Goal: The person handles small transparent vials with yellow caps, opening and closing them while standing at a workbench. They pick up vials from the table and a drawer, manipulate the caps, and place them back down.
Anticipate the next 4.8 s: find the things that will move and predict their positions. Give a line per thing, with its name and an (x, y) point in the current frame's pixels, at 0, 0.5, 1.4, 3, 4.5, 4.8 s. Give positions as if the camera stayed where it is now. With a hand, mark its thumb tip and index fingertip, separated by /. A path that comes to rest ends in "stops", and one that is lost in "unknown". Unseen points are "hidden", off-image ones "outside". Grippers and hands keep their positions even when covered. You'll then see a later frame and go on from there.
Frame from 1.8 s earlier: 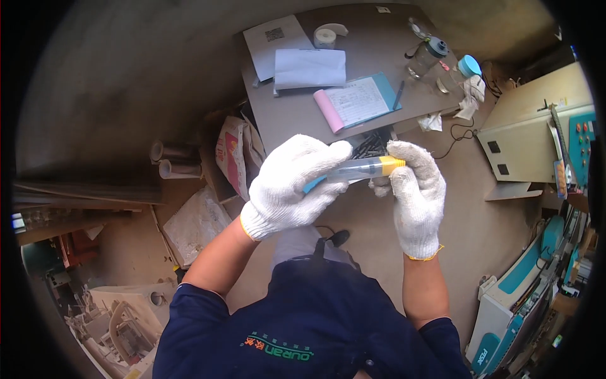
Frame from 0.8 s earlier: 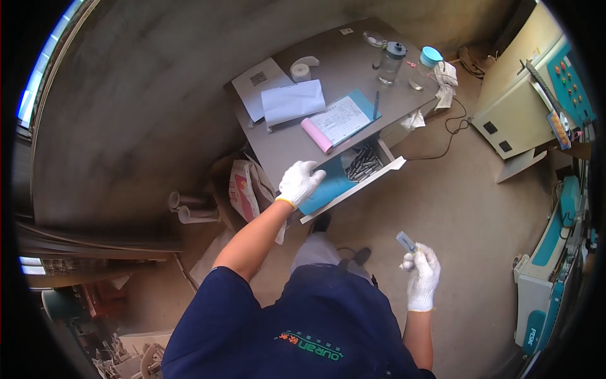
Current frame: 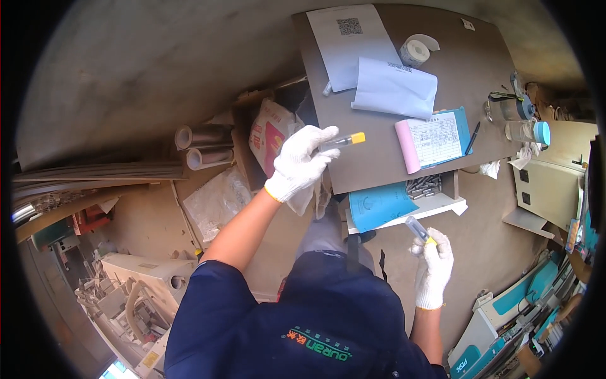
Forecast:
clear vial with yellow cap: (419, 231) (418, 232) (406, 229) (421, 248) (371, 111) (371, 111)
small clear vial with yellow cap: (343, 142) (357, 140) (348, 122) stops
small clear vial with yellow cap: (328, 89) (328, 89) (332, 133) (355, 143) stops
curled white paper sheet: (395, 89) (395, 89) (395, 89) (417, 99) (446, 122) (446, 122)
black pen: (472, 138) (472, 138) (472, 138) (472, 138) (490, 150) (482, 135)
left hand: (329, 154)/(333, 131) (351, 144)/(349, 127) (307, 142)/(317, 118) (388, 106)/(372, 80) (287, 178)/(281, 156) (338, 188)/(332, 167)
right hand: (429, 241)/(431, 231) (426, 244)/(428, 232) (415, 242)/(417, 230) (427, 260)/(427, 250) (479, 158)/(479, 162) (478, 148)/(477, 145)

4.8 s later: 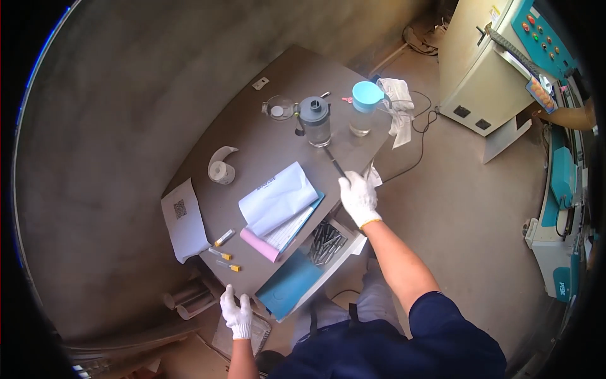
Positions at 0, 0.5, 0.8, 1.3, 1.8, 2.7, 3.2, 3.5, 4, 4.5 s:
clear vial with yellow cap: hidden hidden hidden hidden hidden (325, 262) (341, 291) (340, 296) (346, 289) (328, 256)
black pen: (335, 164) (307, 172) stops
white-fronted tool drawer: hidden (363, 182) (365, 182) (365, 176) (394, 182) (397, 188) stops
left hand: (246, 297)/(233, 286) (349, 319)/(336, 312) (344, 343)/(331, 340) (349, 359)/(336, 358) (324, 290)/(315, 276) (320, 275)/(319, 266) (318, 321)/(310, 301) (310, 331)/(303, 310) (323, 321)/(313, 297) (318, 264)/(318, 267)
right hand: (341, 179)/(344, 174) (382, 190)/(378, 188) (377, 168)/(371, 169) (373, 156)/(364, 155) (400, 179)/(385, 183) (392, 273)/(386, 263) (349, 297)/(334, 281) (350, 306)/(335, 292) (351, 299)/(337, 281) (383, 295)/(379, 282)

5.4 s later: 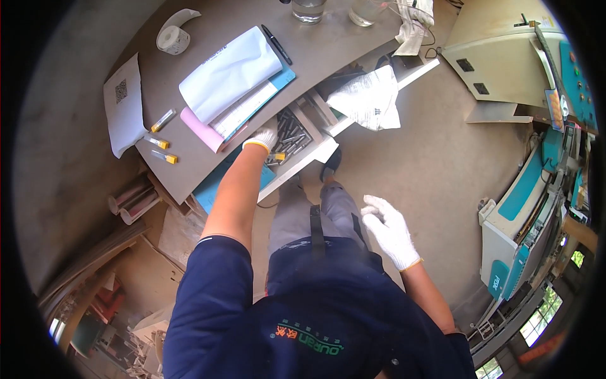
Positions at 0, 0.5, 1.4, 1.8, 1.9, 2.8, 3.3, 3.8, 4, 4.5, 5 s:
clear plastic vial tube: hidden (288, 159) (267, 243) (261, 253) (259, 257) (269, 275) (272, 262) (301, 300) (301, 309) (277, 283) (257, 284)
yellow cap with metal bit: hidden (301, 158) (319, 247) (316, 261) (316, 267) (328, 294) (325, 275) (315, 300) (316, 309) (345, 298) (330, 304)
left hand: (270, 117)/(264, 107) (282, 169)/(282, 141) (248, 256)/(200, 216) (246, 263)/(187, 224) (245, 265)/(183, 228) (255, 282)/(193, 233) (266, 272)/(238, 228) (307, 313)/(295, 295) (304, 321)/(291, 303) (289, 299)/(299, 277) (286, 304)/(306, 273)
right hand: (367, 217)/(366, 201) (352, 211)/(351, 190) (336, 244)/(322, 220) (338, 256)/(319, 234) (338, 258)/(319, 238) (341, 289)/(332, 261) (323, 280)/(320, 250) (308, 314)/(322, 300) (309, 323)/(323, 311) (340, 307)/(341, 311) (330, 308)/(323, 315)

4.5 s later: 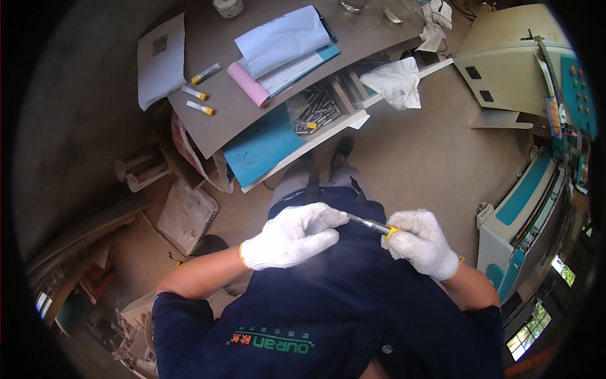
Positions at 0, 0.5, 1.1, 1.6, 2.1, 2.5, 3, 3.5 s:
clear plastic vial tube: (324, 222) (323, 201) (319, 201) (315, 200) (321, 198) (307, 188) (302, 188) (307, 191)
left hand: (337, 237)/(344, 216) (355, 218)/(372, 189) (356, 221)/(374, 194) (353, 221)/(370, 192) (356, 223)/(367, 185) (350, 216)/(354, 162) (347, 215)/(351, 160) (346, 214)/(357, 171)
right hand: (390, 241)/(388, 248) (389, 230)/(379, 243) (402, 223)/(380, 262) (408, 217)/(381, 257) (384, 230)/(371, 249) (369, 241)/(367, 247) (366, 245)/(376, 235) (374, 238)/(377, 219)

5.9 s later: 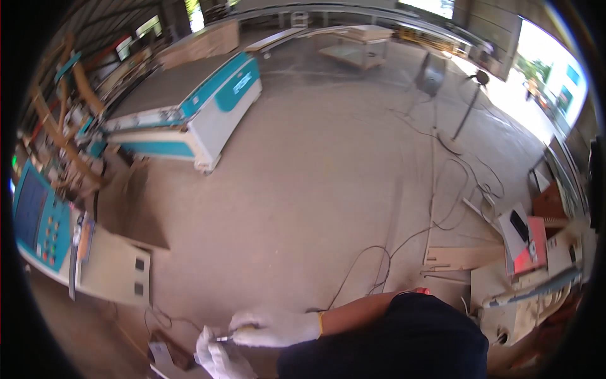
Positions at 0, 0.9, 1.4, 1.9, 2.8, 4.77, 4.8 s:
clear plastic vial tube: hidden (195, 370) (193, 373) (196, 376) (200, 376) outside outside
yellow cap with metal bit: hidden (210, 344) (204, 349) (207, 353) (209, 354) outside outside
left hand: (213, 345)/(208, 329) (197, 360)/(176, 343) (197, 362)/(173, 346) (200, 364)/(176, 348) (201, 366)/(178, 350) outside outside
right hand: (238, 337)/(241, 337) (212, 352)/(195, 345) (208, 356)/(189, 349) (211, 358)/(190, 353) (212, 357)/(192, 354) outside outside

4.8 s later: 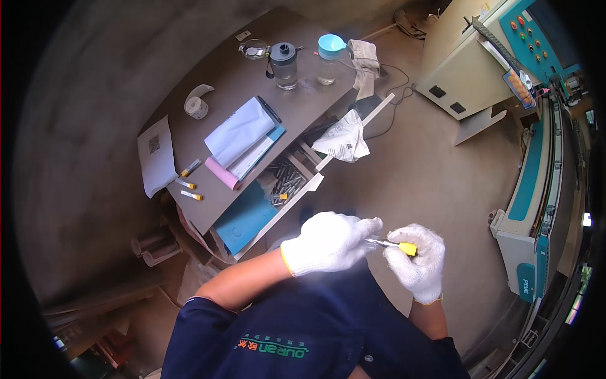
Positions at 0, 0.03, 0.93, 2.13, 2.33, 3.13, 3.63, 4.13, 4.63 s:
clear plastic vial tube: (367, 242) (368, 242) (360, 245) (306, 259) (308, 258) (281, 226) (292, 256) (237, 319) (208, 346)
yellow cap with metal bit: (407, 248) (408, 249) (373, 243) (318, 253) (320, 252) (285, 219) (300, 250) (234, 314) (206, 343)
crumpled white printed bag: (343, 138) (343, 138) (343, 138) (376, 117) (365, 108) (303, 146) (291, 216) (230, 289) (216, 262)
left hand: (370, 247)/(376, 223) (371, 249)/(376, 224) (365, 256)/(368, 233) (326, 262)/(320, 240) (327, 262)/(322, 241) (296, 226)/(290, 207) (304, 257)/(296, 234) (240, 312)/(228, 304) (205, 341)/(204, 335)
right hand: (391, 249)/(397, 241) (390, 250)/(396, 241) (357, 252)/(371, 211) (393, 132)/(391, 130) (365, 131)/(364, 125) (337, 163)/(330, 152) (332, 187)/(315, 186) (255, 239)/(245, 234) (209, 240)/(212, 230)

